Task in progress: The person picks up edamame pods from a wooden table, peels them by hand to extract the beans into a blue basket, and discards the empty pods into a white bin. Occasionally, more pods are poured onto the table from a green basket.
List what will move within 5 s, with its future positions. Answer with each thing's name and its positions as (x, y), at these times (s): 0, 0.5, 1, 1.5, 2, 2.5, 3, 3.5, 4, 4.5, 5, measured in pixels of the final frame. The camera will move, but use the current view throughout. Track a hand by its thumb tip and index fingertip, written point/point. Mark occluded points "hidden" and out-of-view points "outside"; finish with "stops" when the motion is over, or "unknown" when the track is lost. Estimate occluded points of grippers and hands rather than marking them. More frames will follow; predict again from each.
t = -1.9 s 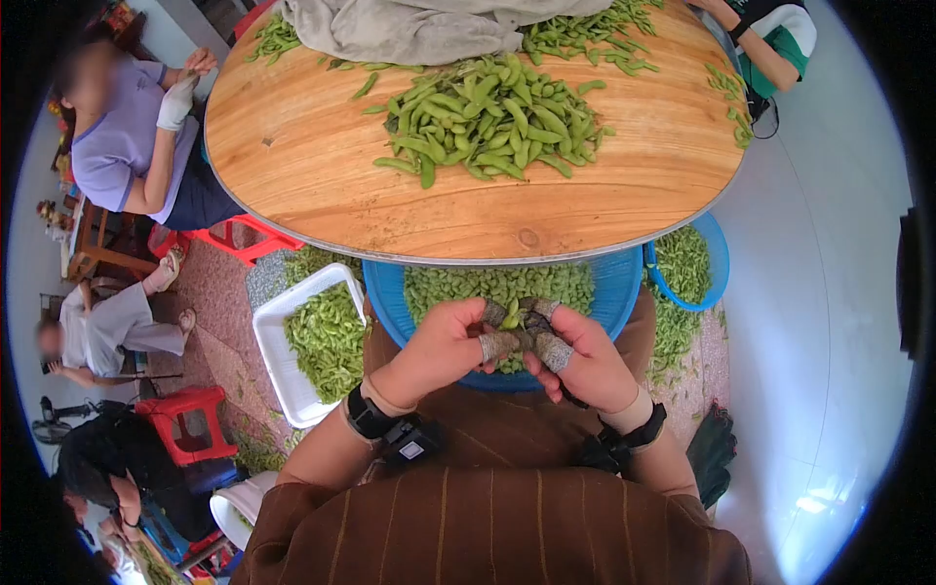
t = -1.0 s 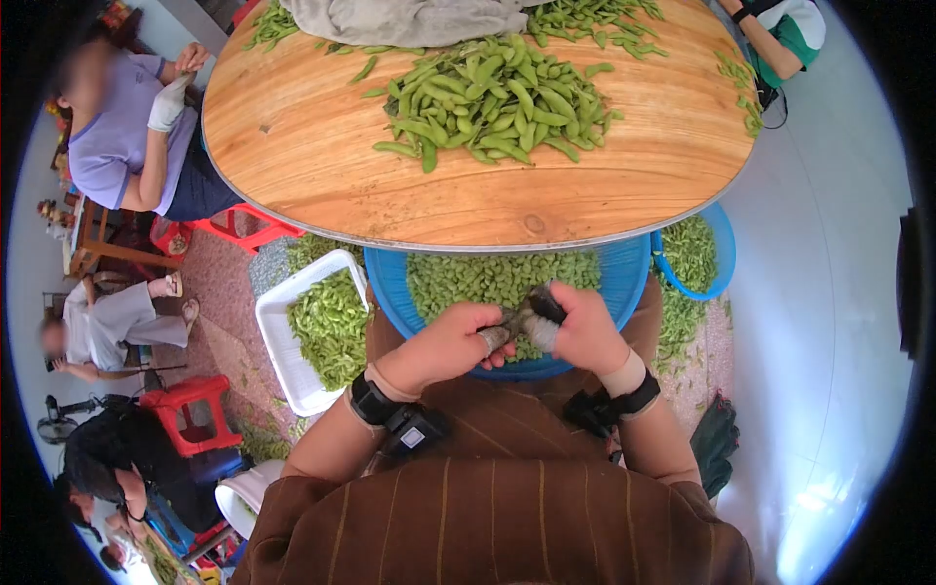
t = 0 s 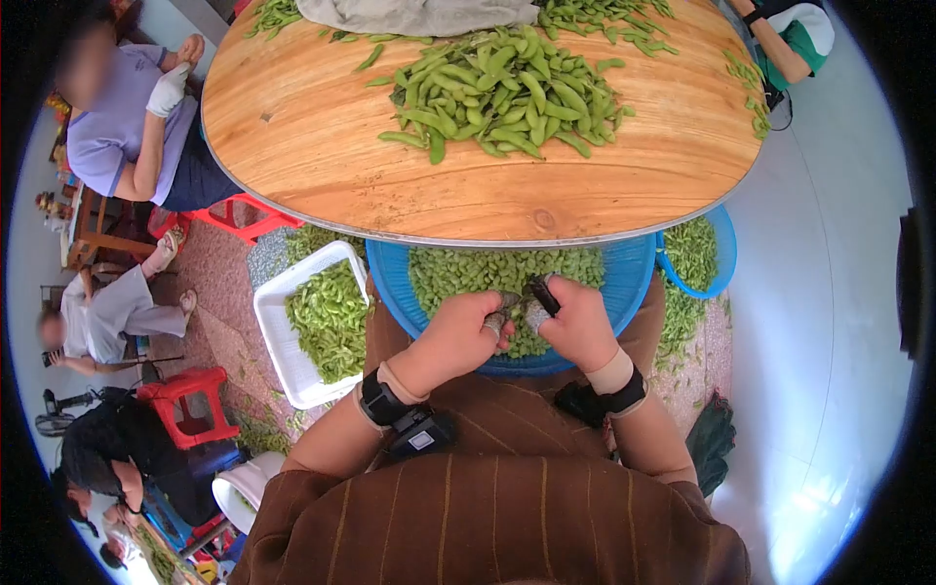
small black hand tool: (544, 295) (553, 309) (531, 298) (512, 134) (525, 158) (572, 257) (564, 293) (594, 365) (587, 377) (583, 376) (576, 378)
green edamame pod: (519, 310) (523, 314) (502, 306) (349, 309) hidden hidden hidden hidden hidden hidden hidden
green edamame pod: hidden hidden hidden hidden (501, 162) (517, 302) (526, 271) (537, 300) (527, 303) (529, 291) (526, 288)
left hand: (490, 325)/(507, 327) (488, 325)/(498, 301) (468, 336)/(472, 308) (344, 326)/(343, 299) (457, 314)/(459, 291) (501, 285)/(529, 291) (499, 303)/(517, 276) (517, 330)/(528, 312) (515, 324)/(518, 334) (509, 313)/(516, 324) (506, 313)/(514, 315)
right hand: (538, 316)/(550, 303) (540, 325)/(548, 318) (532, 322)/(540, 303) (512, 150)/(519, 126) (530, 176)/(531, 155) (543, 273)/(530, 251) (549, 321)/(534, 277) (559, 317)/(529, 291) (551, 329)/(530, 314) (554, 324)/(535, 308) (542, 325)/(528, 315)

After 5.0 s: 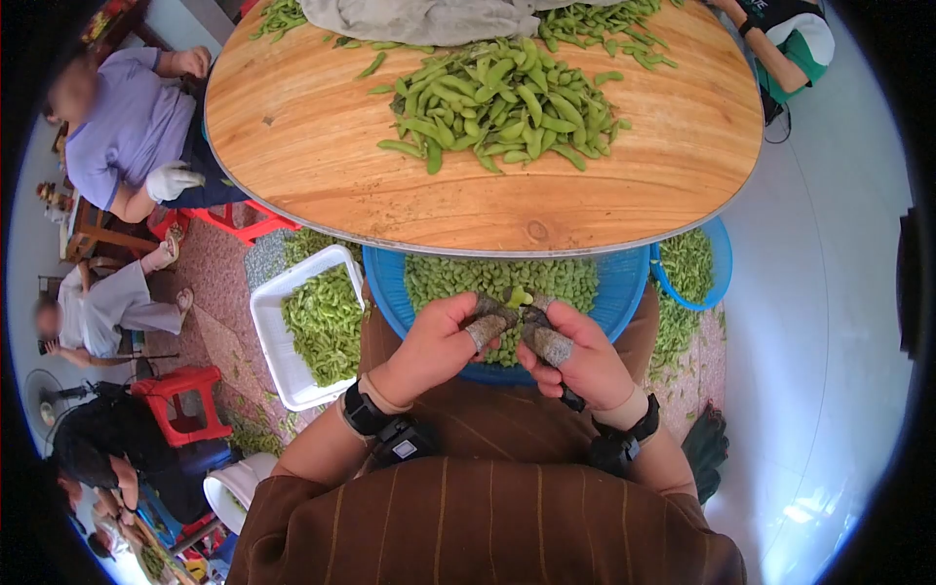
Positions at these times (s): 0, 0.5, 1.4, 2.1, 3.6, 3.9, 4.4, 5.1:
small black hand tool: (565, 388) (567, 390) (558, 314) (541, 331) (592, 249) (574, 281) (596, 381) (560, 308)
green edamame pod: (518, 298) (508, 315) (510, 308) (511, 344) hidden hidden hidden hidden
green edamame pod: hidden hidden hidden hidden hidden (529, 263) (536, 308) (524, 310)
left hand: (498, 322)/(505, 325) (500, 327)/(508, 330) (490, 332)/(489, 335) (487, 364)/(498, 362) (497, 277)/(512, 244) (506, 295)/(511, 275) (514, 316)/(516, 312) (501, 322)/(506, 344)
right hand: (533, 335)/(519, 324) (529, 341)/(514, 335) (536, 325)/(552, 308) (522, 355)/(529, 355) (566, 272)/(568, 263) (559, 302)/(546, 267) (565, 312)/(530, 298) (540, 322)/(523, 313)

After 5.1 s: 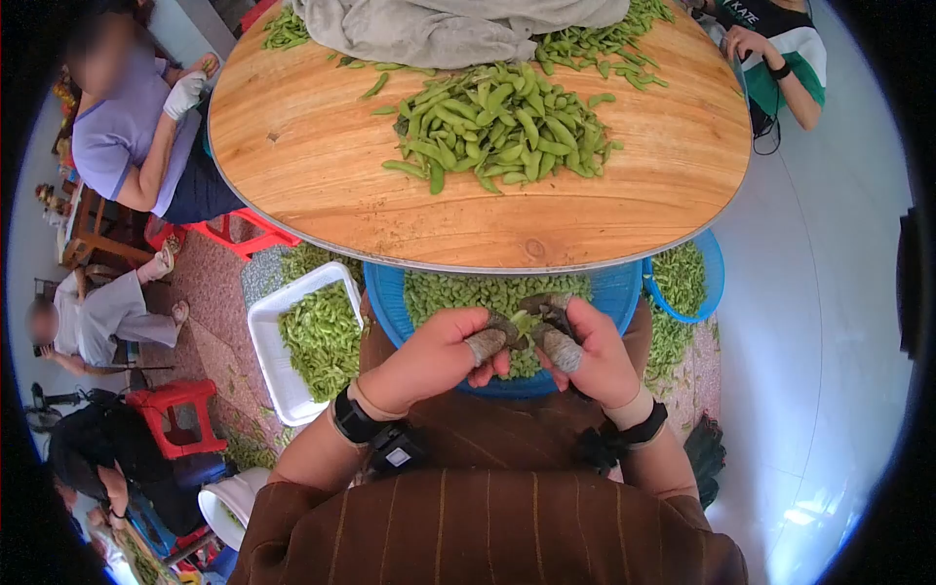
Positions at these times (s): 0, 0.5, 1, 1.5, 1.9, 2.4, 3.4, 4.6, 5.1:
small black hand tool: (557, 320) (545, 350) (535, 333) (530, 267) (521, 210) (542, 302) (552, 359) (533, 325) (529, 334)
green edamame pod: (524, 323) (511, 387) (504, 360) (352, 335) hidden hidden hidden hidden hidden
green edamame pod: hidden hidden hidden hidden (487, 199) (496, 281) (505, 310) (507, 353) (501, 351)
left hand: (502, 335)/(507, 355) (501, 393)/(493, 412) (489, 367)/(489, 360) (359, 352)/(353, 351) (409, 324)/(413, 317) (474, 305)/(492, 300) (498, 334)/(486, 336) (492, 369)/(497, 364) (490, 356)/(486, 352)
right hand: (539, 334)/(523, 326) (528, 383)/(522, 369) (525, 355)/(525, 344) (509, 286)/(519, 268) (514, 226)/(518, 209) (528, 313)/(519, 290) (531, 338)/(516, 334) (525, 353)/(537, 331) (526, 349)/(527, 330)

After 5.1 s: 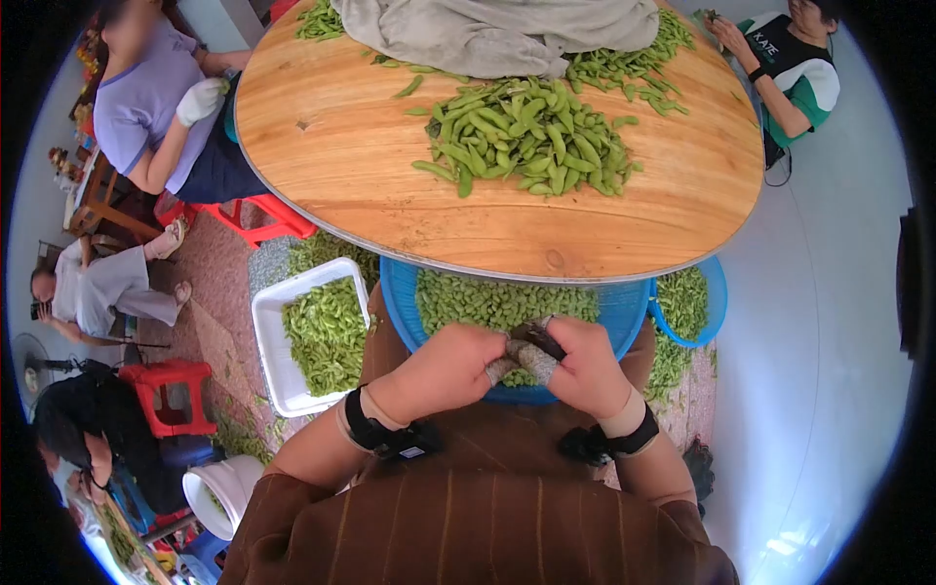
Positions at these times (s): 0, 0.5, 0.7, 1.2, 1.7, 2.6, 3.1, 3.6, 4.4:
small black hand tool: (543, 341) (546, 345) (550, 354) (579, 329) (606, 305) (596, 401) (549, 333) (601, 233) (580, 211)
green edamame pod: (513, 355) (474, 350) hidden hidden hidden hidden hidden hidden hidden
green edamame pod: hidden hidden hidden hidden (543, 225) (549, 337) (520, 327) hidden hidden
left hand: (502, 359)/(499, 356) (460, 366)/(462, 378) (392, 329)/(383, 324) (518, 189)/(526, 175) (529, 250)/(535, 221) (526, 341)/(532, 297) (504, 332)/(517, 317) (362, 355)/(363, 324) (497, 331)/(507, 312)
right hand: (538, 355)/(541, 337) (525, 362)/(534, 348) (538, 367)/(544, 353) outside/(432, 560) (601, 330)/(586, 299) (567, 360)/(552, 348) (538, 357)/(532, 340) (585, 245)/(595, 221) (573, 226)/(587, 210)

